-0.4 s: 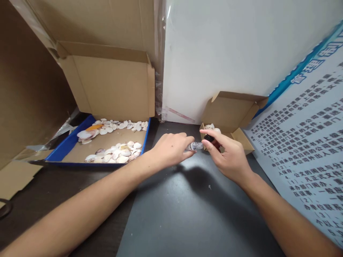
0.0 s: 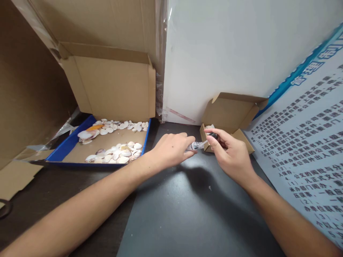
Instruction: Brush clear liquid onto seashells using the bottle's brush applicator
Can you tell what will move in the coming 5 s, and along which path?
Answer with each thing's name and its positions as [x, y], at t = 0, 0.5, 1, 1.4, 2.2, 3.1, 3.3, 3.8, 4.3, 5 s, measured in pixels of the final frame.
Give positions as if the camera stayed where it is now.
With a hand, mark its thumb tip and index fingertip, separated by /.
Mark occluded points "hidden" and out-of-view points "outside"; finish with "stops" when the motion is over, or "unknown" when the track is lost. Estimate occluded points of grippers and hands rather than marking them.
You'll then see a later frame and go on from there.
small clear bottle: [195, 146] [193, 144] [182, 132] [178, 128] [176, 130] stops
black cap with brush applicator: [212, 138] [213, 137] [214, 135] [211, 135] [193, 150] [185, 161] [188, 163] [193, 182] [191, 181] [192, 184]
small white seashell: hidden hidden hidden hidden [173, 159] [157, 163] [159, 169] [168, 169] [170, 174] [171, 177]
left hand: [196, 152]/[188, 148] [195, 151]/[188, 147] [186, 139]/[180, 138] [182, 134]/[177, 131] [177, 161]/[176, 161] [161, 168]/[154, 169] [161, 173]/[156, 172] [172, 172]/[167, 174] [174, 177]/[168, 178] [174, 180]/[168, 181]
right hand: [209, 138]/[204, 133] [212, 132]/[208, 133] [216, 130]/[212, 132] [209, 133]/[208, 137] [192, 148]/[190, 154] [186, 158]/[185, 167] [188, 159]/[189, 171] [187, 180]/[189, 186] [187, 181]/[185, 183] [186, 183]/[186, 190]

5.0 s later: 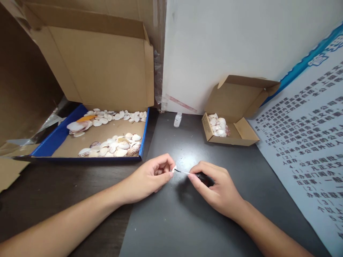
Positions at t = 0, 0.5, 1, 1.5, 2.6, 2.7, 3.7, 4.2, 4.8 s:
black cap with brush applicator: [197, 176] [196, 175] [196, 183] [197, 180] [197, 179] [197, 178] [197, 175] [197, 177] [197, 184]
right hand: [190, 175]/[190, 182] [190, 174]/[191, 182] [190, 178]/[191, 186] [192, 176]/[192, 184] [191, 177]/[191, 184] [191, 177]/[191, 183] [192, 174]/[190, 181] [190, 177]/[190, 182] [191, 182]/[191, 189]

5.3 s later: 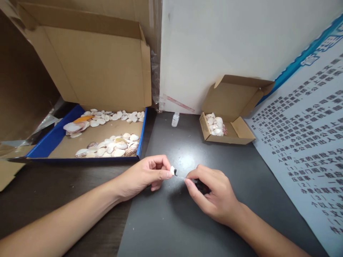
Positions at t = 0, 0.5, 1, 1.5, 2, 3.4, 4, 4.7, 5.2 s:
right hand: [188, 181]/[188, 189] [189, 180]/[190, 186] [189, 176]/[189, 182] [188, 178]/[188, 184] [189, 177]/[189, 183] [190, 178]/[190, 186] stops

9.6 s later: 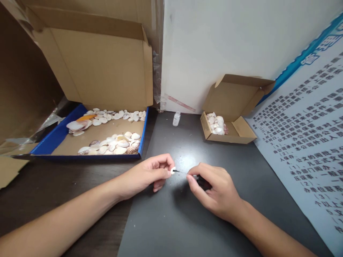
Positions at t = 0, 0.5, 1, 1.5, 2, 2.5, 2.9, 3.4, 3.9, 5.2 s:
right hand: [191, 176]/[190, 181] [190, 175]/[190, 182] [189, 180]/[189, 187] [191, 175]/[190, 181] [190, 176]/[190, 181] [191, 175]/[191, 180] [190, 177]/[190, 184] [192, 174]/[192, 180] [190, 179]/[190, 185] [190, 180]/[189, 188]

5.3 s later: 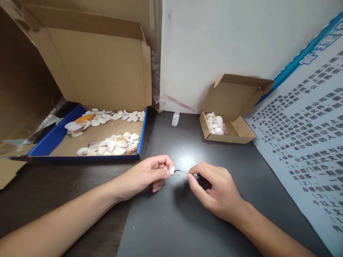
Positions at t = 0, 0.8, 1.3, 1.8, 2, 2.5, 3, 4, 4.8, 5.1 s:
black cap with brush applicator: [195, 176] [195, 179] [197, 176] [198, 180] [197, 182] [196, 183] [195, 183] [199, 179] [198, 184] [198, 183]
small white seashell: [172, 170] [173, 167] [174, 170] [174, 169] [173, 169] [173, 171] [174, 171] [174, 175] stops
left hand: [176, 171]/[171, 174] [174, 169]/[168, 171] [177, 172]/[169, 173] [178, 172]/[173, 173] [178, 175]/[171, 175] [178, 176]/[169, 176] [179, 176]/[170, 176] [181, 179]/[171, 179] [178, 179]/[171, 180] [177, 180]/[171, 181]
right hand: [191, 176]/[190, 182] [188, 179]/[189, 186] [189, 176]/[192, 186] [189, 179]/[193, 190] [189, 180]/[192, 191] [188, 180]/[193, 192] [187, 181]/[194, 193] stops

